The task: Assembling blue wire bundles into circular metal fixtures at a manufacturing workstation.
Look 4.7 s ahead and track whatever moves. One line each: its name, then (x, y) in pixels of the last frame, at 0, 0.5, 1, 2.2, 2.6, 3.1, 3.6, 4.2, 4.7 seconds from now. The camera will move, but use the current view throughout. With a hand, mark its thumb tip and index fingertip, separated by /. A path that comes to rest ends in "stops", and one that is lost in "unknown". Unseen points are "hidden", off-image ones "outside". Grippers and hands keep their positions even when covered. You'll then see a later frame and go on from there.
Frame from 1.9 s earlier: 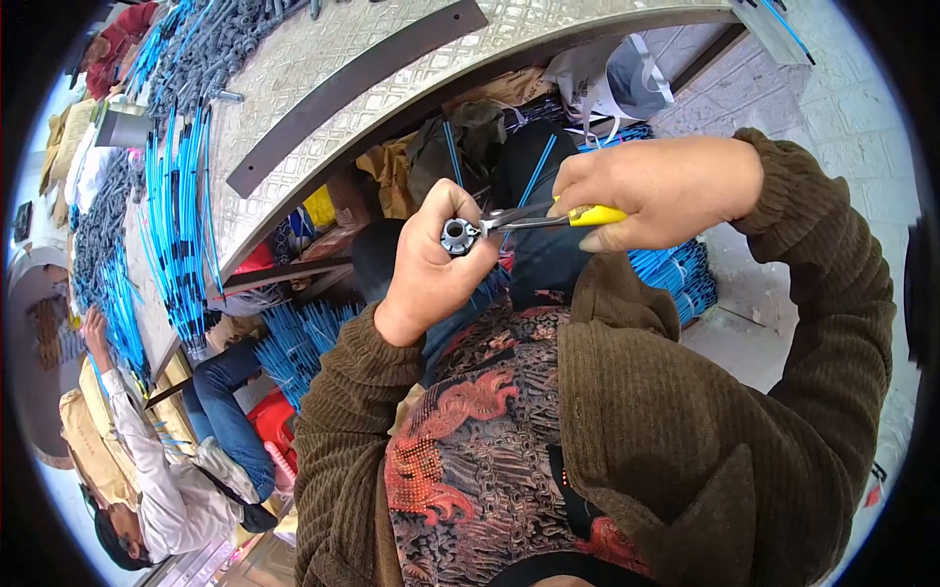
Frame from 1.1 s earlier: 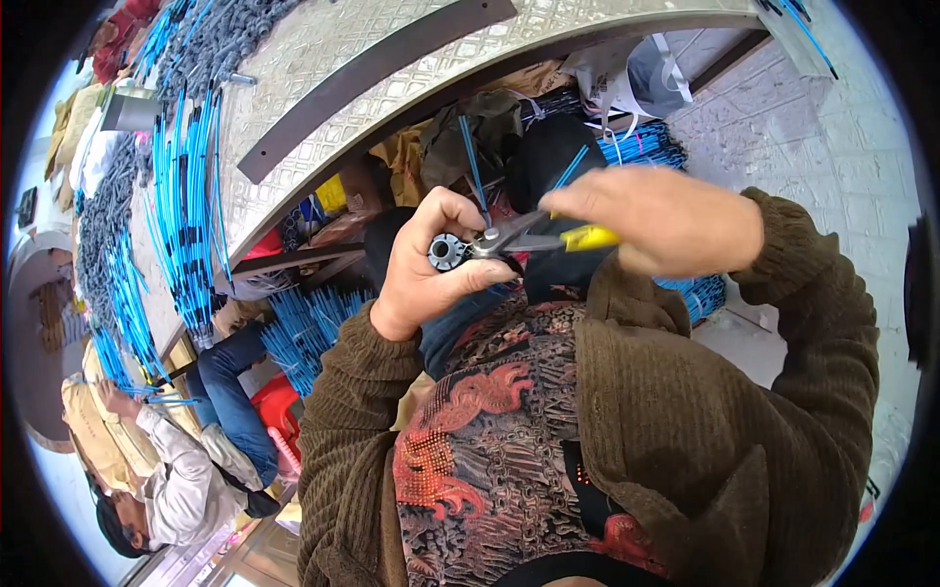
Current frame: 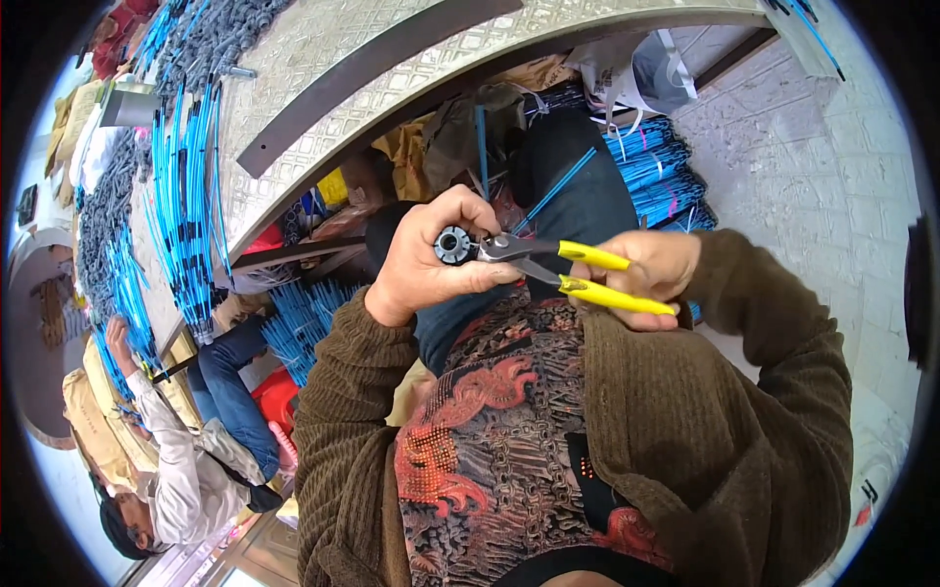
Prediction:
yellow-handled pliers: (566, 270) (561, 248) (562, 244) (559, 223) (490, 209) (454, 220) (519, 226) (520, 228) (502, 242)
blue umbrella rib bundle: (485, 242) (481, 244) (486, 251) (495, 261) (459, 248) (439, 266) (455, 266) (466, 270) (458, 272)
left hand: (506, 281)/(483, 230) (511, 270)/(490, 223) (512, 273)/(499, 225) (516, 252)/(508, 222) (427, 185)/(417, 139) (417, 240)/(394, 178) (450, 236)/(427, 226) (461, 257)/(446, 236) (439, 251)/(429, 236)
right hand: (626, 298)/(571, 289) (625, 292)/(572, 270) (604, 254)/(603, 266) (597, 251)/(605, 242) (523, 242)/(527, 218) (458, 249)/(450, 224) (560, 267)/(521, 245) (561, 266)/(537, 254) (527, 276)/(517, 268)

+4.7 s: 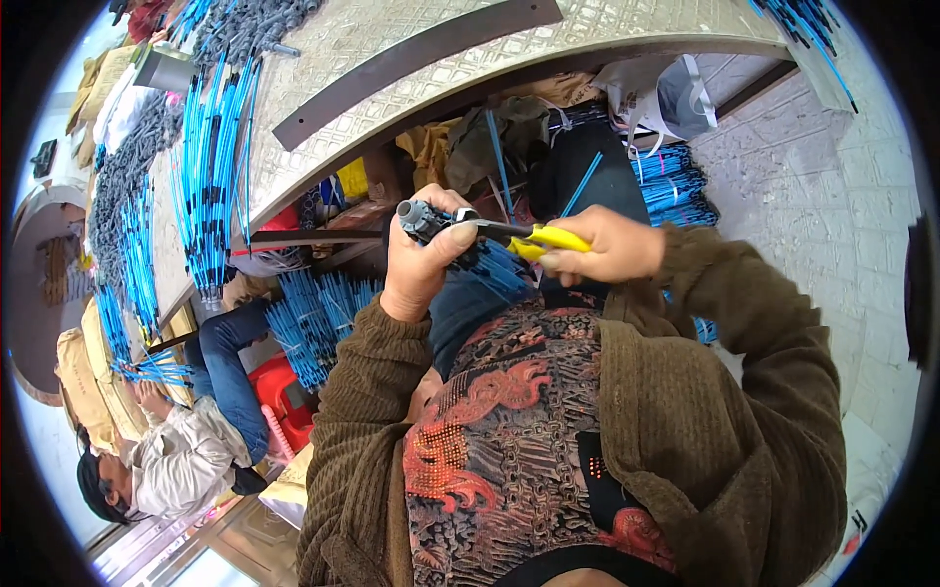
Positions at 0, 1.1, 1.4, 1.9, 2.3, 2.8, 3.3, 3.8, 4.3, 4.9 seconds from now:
yellow-handled pliers: (526, 238) (555, 201) (567, 260) (576, 240) (574, 208) (572, 208) (580, 241) (588, 233) (587, 237) (567, 205)
blue umbrella rib bundle: (482, 260) (499, 242) (508, 243) (511, 249) (510, 239) (513, 246) (521, 253) (523, 260) (523, 262) (512, 254)
left hand: (467, 236)/(457, 223) (499, 230)/(498, 181) (506, 239)/(511, 194) (509, 233)/(510, 196) (509, 224)/(509, 186) (510, 234)/(508, 196) (524, 251)/(534, 203) (527, 254)/(534, 218) (527, 253)/(533, 217) (513, 224)/(505, 209)
right hand: (547, 273)/(537, 266) (604, 256)/(572, 219) (608, 276)/(591, 306) (622, 271)/(593, 261) (615, 261)/(581, 217) (604, 261)/(584, 210) (618, 252)/(613, 277) (621, 244)/(614, 262) (616, 258)/(607, 264) (595, 238)/(607, 237)

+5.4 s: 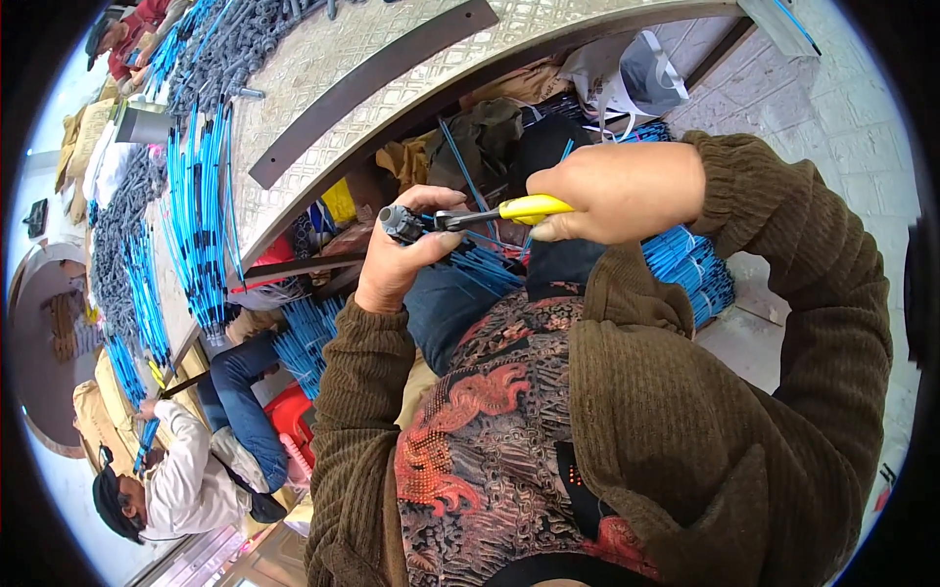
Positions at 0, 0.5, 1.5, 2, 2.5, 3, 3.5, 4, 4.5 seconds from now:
yellow-handled pliers: (502, 211) (597, 87) outside stops
blue umbrella rib bundle: (473, 255) (498, 221) (434, 271) (424, 312) (408, 386) (387, 338) (404, 313) (435, 274) (442, 293)
left hand: (455, 238)/(458, 202) (534, 177)/(531, 125) (224, 315)/(238, 297) (364, 299)/(374, 285) (368, 382)/(402, 371) (335, 324)/(376, 325) (356, 301)/(394, 300) (258, 106)/(267, 112) (251, 90)/(240, 94)
right hand: (543, 244)/(557, 213) (634, 138)/(641, 114) (486, 231)/(429, 170) (435, 377)/(390, 358) (455, 401)/(388, 355) (416, 327)/(372, 282) (431, 327)/(413, 317) (445, 281)/(428, 281) (447, 299)/(424, 299)

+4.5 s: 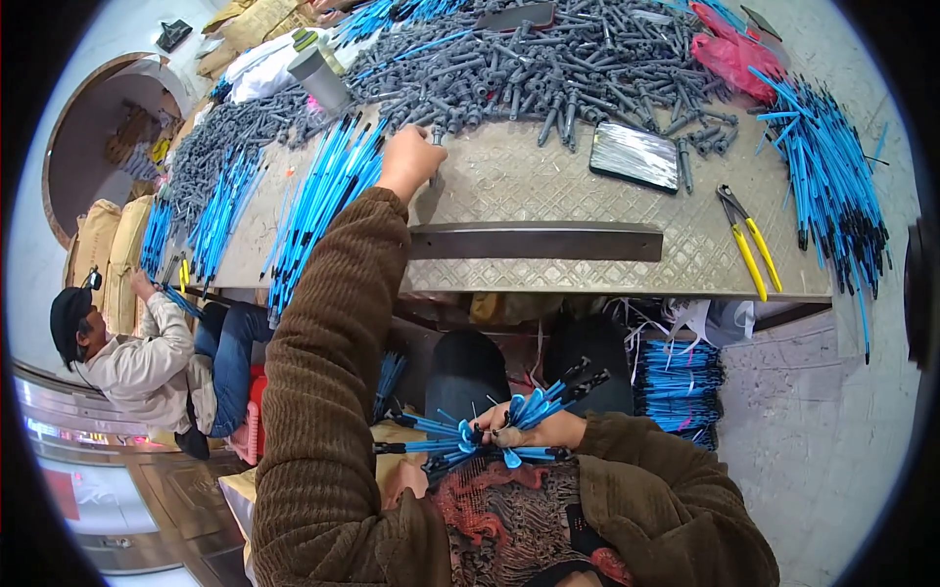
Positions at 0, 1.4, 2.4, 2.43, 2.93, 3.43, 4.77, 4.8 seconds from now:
blue umbrella rib bundle: (492, 433) (471, 469) (474, 477) (474, 473) (474, 483) (471, 480) (438, 418) (439, 418)
gray plastic notched hub: (436, 158) (461, 462) (460, 467) (459, 465) (465, 479) (471, 475) (432, 410) (432, 409)
left hand: (435, 149)/(422, 142) (451, 464)/(465, 453) (461, 479)/(463, 456) (461, 478)/(462, 455) (457, 492)/(462, 467) (460, 461)/(458, 428) (441, 426)/(444, 403) (441, 426)/(445, 403)
right hand: (494, 441)/(475, 427) (475, 473)/(467, 452) (479, 467)/(471, 450) (480, 463)/(473, 448) (478, 476)/(463, 459) (475, 480)/(456, 459) (462, 419)/(462, 408) (462, 418)/(462, 407)

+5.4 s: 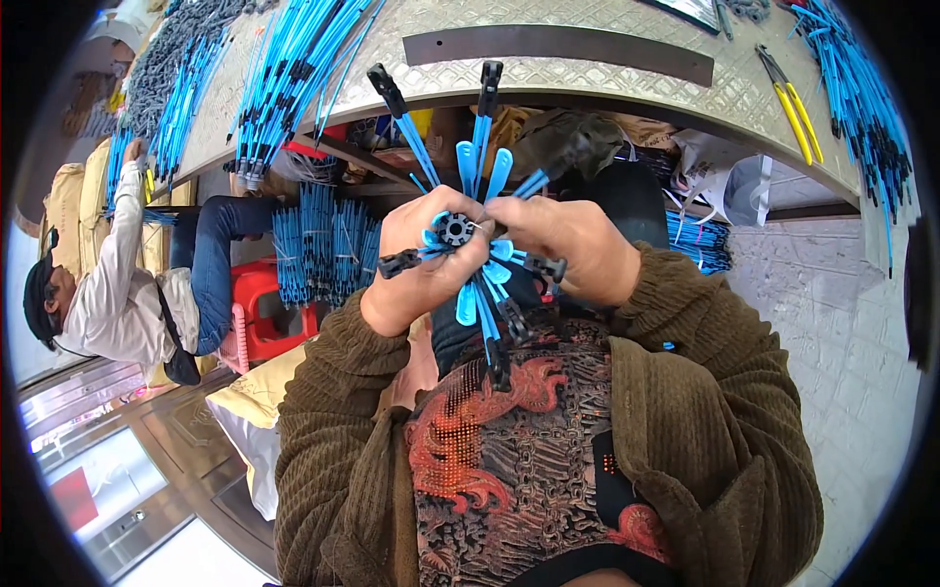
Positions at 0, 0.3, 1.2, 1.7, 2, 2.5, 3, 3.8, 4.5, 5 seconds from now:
yellow-handled pliers: (790, 103) (790, 103) (790, 86) (603, 218) (592, 212) (589, 277) (581, 278) (582, 261) (584, 269) (562, 270)
blue umbrella rib bundle: (470, 242) (494, 231) (501, 236) (501, 249) (495, 244) (496, 248) (487, 244) (498, 237) (503, 241) (479, 238)
gray plastic notched hub: (455, 229) (478, 221) (492, 230) (489, 243) (483, 239) (486, 241) (479, 239) (488, 229) (492, 236) (470, 233)
left hand: (486, 234)/(475, 215) (498, 234)/(487, 216) (523, 246)/(518, 229) (534, 280)/(535, 226) (530, 278)/(531, 220) (525, 289)/(525, 229) (523, 287)/(518, 235) (528, 282)/(527, 227) (529, 299)/(540, 230) (506, 298)/(520, 236)
right hand: (518, 242)/(504, 215) (522, 236)/(497, 209) (784, 96)/(792, 101) (645, 233)/(628, 208) (640, 219)/(616, 188) (620, 308)/(591, 273) (628, 306)/(582, 289) (609, 299)/(582, 267) (622, 275)/(617, 299) (600, 280)/(599, 304)

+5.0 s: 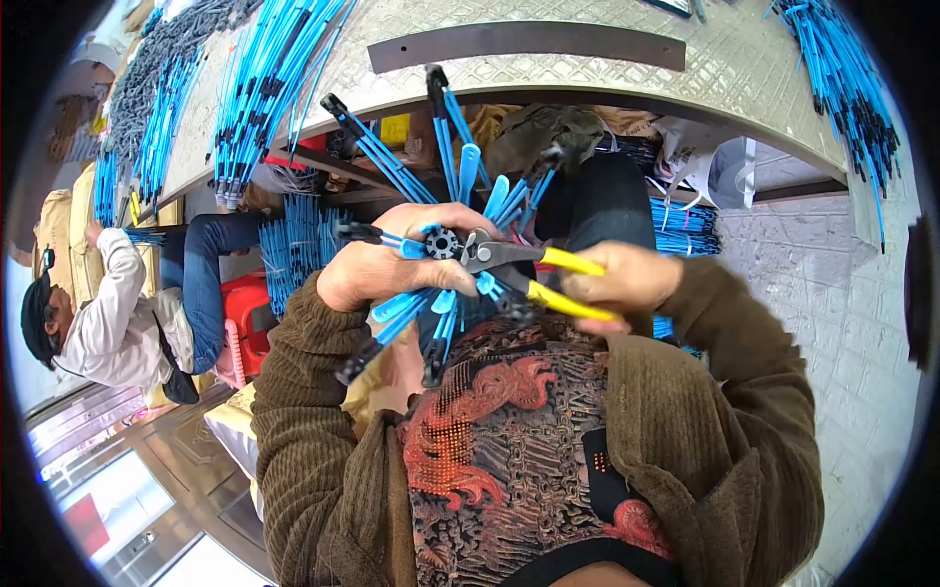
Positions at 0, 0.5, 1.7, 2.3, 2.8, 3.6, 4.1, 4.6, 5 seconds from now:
yellow-handled pliers: (538, 273) (588, 240) (611, 215) (784, 109) (774, 95) (784, 105) stops
blue umbrella rib bundle: (448, 249) (501, 196) (453, 186) (235, 67) (261, 34) stops
gray plastic notched hub: (441, 244) (503, 201) hidden hidden hidden hidden hidden hidden hidden
left hand: (480, 306)/(493, 242) (519, 243)/(514, 186) (447, 218)/(450, 154) outside (244, 111)/(220, 74) (238, 92)/(209, 63) (357, 69)/(342, 20) (338, 140)/(321, 99) (394, 135)/(384, 86)
right hand: (576, 280)/(578, 304) (594, 269)/(603, 250) (639, 239)/(644, 211) (791, 140)/(797, 134) (777, 130)/(784, 116) unknown

